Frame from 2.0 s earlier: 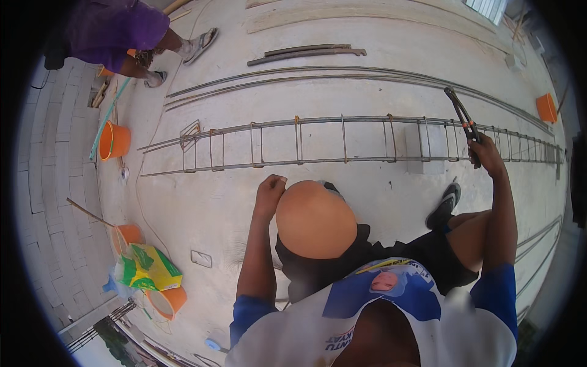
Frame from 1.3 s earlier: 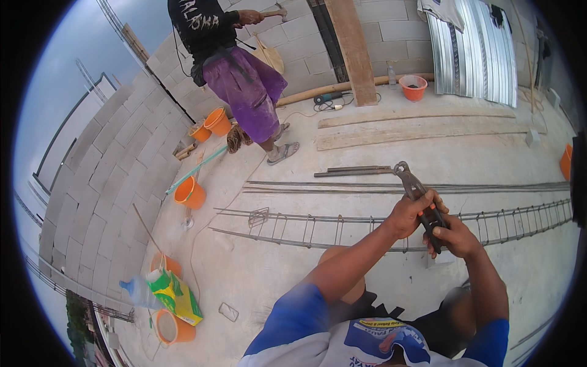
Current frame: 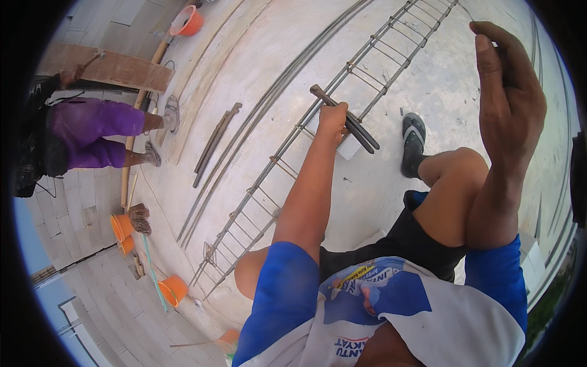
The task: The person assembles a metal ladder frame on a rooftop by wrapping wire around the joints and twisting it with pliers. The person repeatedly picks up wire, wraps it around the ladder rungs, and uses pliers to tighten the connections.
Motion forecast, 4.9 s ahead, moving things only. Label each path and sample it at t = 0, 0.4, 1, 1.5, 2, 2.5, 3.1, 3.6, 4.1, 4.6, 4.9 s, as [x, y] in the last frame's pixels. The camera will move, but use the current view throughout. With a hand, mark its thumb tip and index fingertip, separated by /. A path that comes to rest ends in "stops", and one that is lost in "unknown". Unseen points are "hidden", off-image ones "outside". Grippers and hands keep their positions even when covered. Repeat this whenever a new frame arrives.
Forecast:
black-handled pincer pliers: [343, 117] [356, 92] stops
thin tie wire: [469, 15] [355, 74] [305, 138] [342, 171] [407, 157] [424, 176] [419, 162] [424, 158] [420, 157] [394, 145] [385, 151]
left hand: [348, 103]/[343, 108] [243, 76]/[239, 73] [244, 180]/[245, 177] [324, 167]/[326, 160] [330, 143]/[328, 147] [330, 143]/[328, 148] [328, 145]/[320, 142] [325, 147]/[323, 150] [334, 160]/[331, 161] [331, 168]/[328, 163] [334, 159]/[327, 157]
right hand: [482, 44]/[475, 28] [404, 88]/[402, 85] [376, 113]/[369, 103] [351, 174]/[347, 166] [361, 152]/[357, 150] [347, 153]/[343, 150] [337, 152]/[337, 153] stops

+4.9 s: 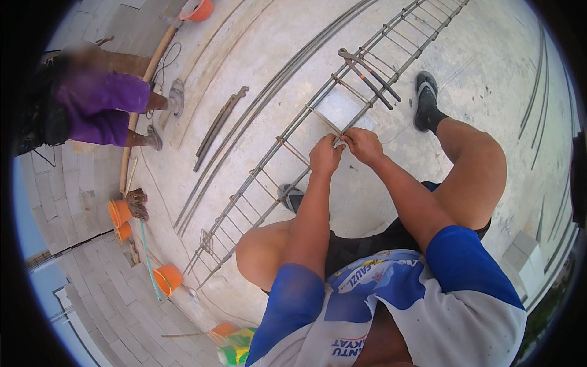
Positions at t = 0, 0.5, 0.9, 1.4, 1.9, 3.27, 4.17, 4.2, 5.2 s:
black-handled pincer pliers: [369, 76] [369, 76] [369, 76] [369, 76] [369, 76] [369, 76] [378, 79] [378, 82] [373, 133]
thin tie wire: [394, 139] [342, 139] [344, 138] [396, 147] [394, 151] [353, 131] [395, 164] [396, 163] [395, 173]
left hand: [342, 145]/[334, 143] [336, 138]/[339, 141] [339, 133]/[340, 134] [335, 132]/[336, 130] [327, 141]/[328, 129] [346, 131]/[344, 132] [349, 148]/[353, 148] [354, 149]/[360, 149] [362, 139]/[368, 137]
right hand: [343, 137]/[348, 138] [346, 139]/[348, 139] [345, 139]/[349, 140] [345, 139]/[349, 139] [342, 140]/[346, 138] [356, 128]/[360, 128] [378, 86]/[379, 86] [379, 90]/[378, 92] [393, 143]/[379, 127]

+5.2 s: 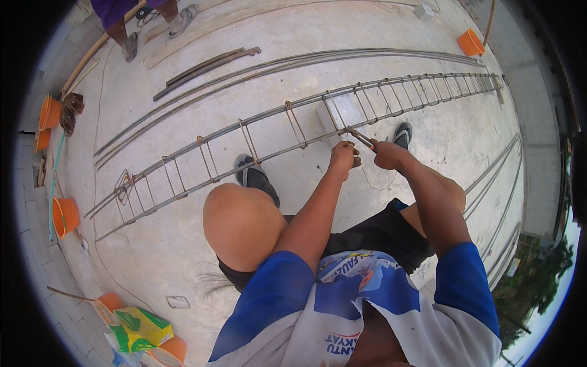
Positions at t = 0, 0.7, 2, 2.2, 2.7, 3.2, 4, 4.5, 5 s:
black-handled pincer pliers: [369, 142] [367, 143] [376, 152] [371, 155] [363, 162] [380, 140] [373, 156] [379, 152] [379, 151]
thin tie wire: [369, 183] [365, 184] [373, 170] [351, 178] stops
left hand: [351, 144]/[355, 145] [354, 145]/[356, 145] [370, 151]/[370, 149] [368, 156]/[367, 151] [365, 163]/[365, 156] [383, 143]/[382, 137] [377, 160]/[383, 152] [381, 150]/[384, 147] [381, 154]/[382, 153]
right hand: [381, 157]/[371, 141] [381, 157]/[372, 139] [383, 174]/[393, 161] [376, 176]/[387, 176] [366, 178]/[372, 177] [398, 149]/[397, 139] [376, 174]/[378, 181] [398, 162]/[400, 154] [386, 162]/[397, 157]

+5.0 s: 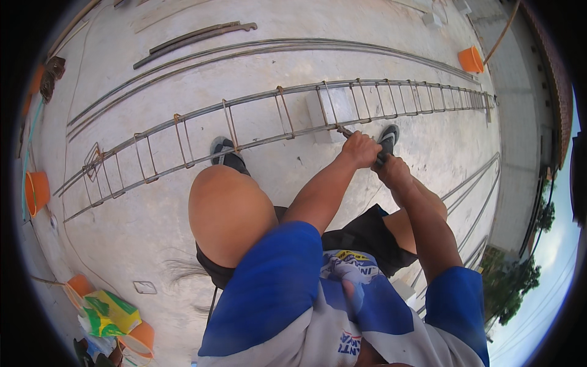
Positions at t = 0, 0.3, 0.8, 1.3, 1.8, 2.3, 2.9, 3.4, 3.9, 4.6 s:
black-handled pincer pliers: [369, 153] [362, 167] [368, 165] [366, 73] [218, 90] [234, 57] [366, 119] [384, 109] [257, 117] [258, 115]
thin tie wire: [371, 200] [365, 187] [354, 161] [402, 87] [348, 104] [428, 110] [401, 105] [415, 100] [454, 154] [459, 153]
left hand: [370, 156]/[372, 155] [362, 163]/[364, 161] [350, 150]/[354, 127] [375, 8]/[364, 30] [181, 7]/[205, 28] outside/[223, 22] [372, 58]/[358, 70] [353, 27]/[356, 57] [259, 87]/[246, 89] [407, 97]/[387, 107]
right hand: [375, 166]/[386, 162] [360, 180]/[362, 190] [380, 179]/[366, 185] [420, 98]/[397, 82] [416, 110]/[399, 119] [462, 138]/[443, 146] [387, 138]/[393, 109] [399, 103]/[396, 101] [424, 116]/[419, 111] [421, 119]/[412, 109]

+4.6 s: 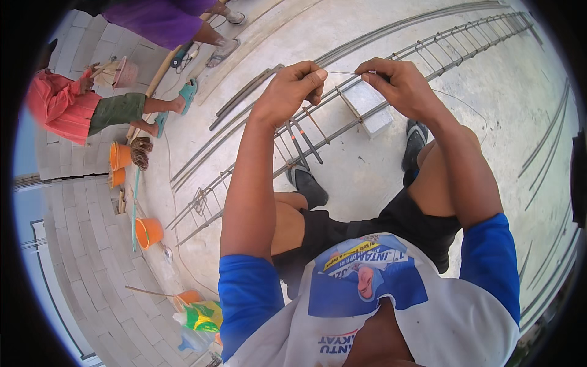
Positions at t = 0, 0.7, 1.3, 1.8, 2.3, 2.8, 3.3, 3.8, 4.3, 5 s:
thin tie wire: [404, 81] [367, 94] [376, 94] [413, 105] [413, 102] [436, 72] [407, 85] [371, 36] [368, 52] [335, 51]
left hand: [327, 72]/[326, 89] [319, 87]/[317, 91] [334, 78]/[336, 83] [339, 98]/[339, 94] [339, 99]/[335, 94] [335, 89]/[332, 86] [338, 91]/[339, 90] [342, 88]/[341, 88] [341, 90]/[331, 78] [264, 87]/[261, 83]
right hand: [367, 76]/[362, 72] [369, 98]/[365, 97] [344, 93]/[345, 100] [344, 95]/[345, 98] [343, 97]/[349, 100] [342, 99]/[348, 102] [344, 98]/[350, 100] [348, 76]/[349, 77] [354, 79]/[354, 79] [312, 136]/[318, 133]

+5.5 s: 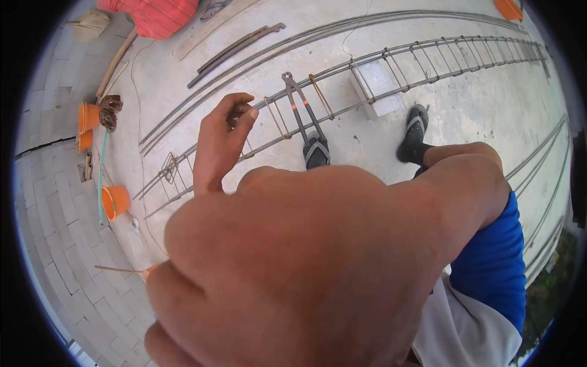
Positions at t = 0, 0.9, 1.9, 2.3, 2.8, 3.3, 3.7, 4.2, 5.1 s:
black-handled pincer pliers: [301, 106] [299, 109] [385, 57] [380, 41] [372, 39] [366, 39] [372, 34] [375, 39] [374, 34]
thin tie wire: [353, 30] [353, 30] [353, 30] [363, 7] [351, 6] outside outside outside outside
left hand: [253, 112]/[250, 100] [250, 124]/[246, 118] [327, 57]/[321, 56] [349, 47]/[348, 49] [349, 45]/[350, 47] [358, 46]/[358, 42] [375, 47]/[370, 42] [383, 51]/[377, 46] [386, 43]/[378, 44]
right hand: [239, 281]/[250, 270] [296, 133]/[311, 108] [410, 61]/[390, 49] [400, 39]/[378, 33] [378, 28]/[382, 30] [380, 29]/[376, 30] [371, 25]/[366, 19] [385, 36]/[382, 30] [372, 21]/[370, 19]

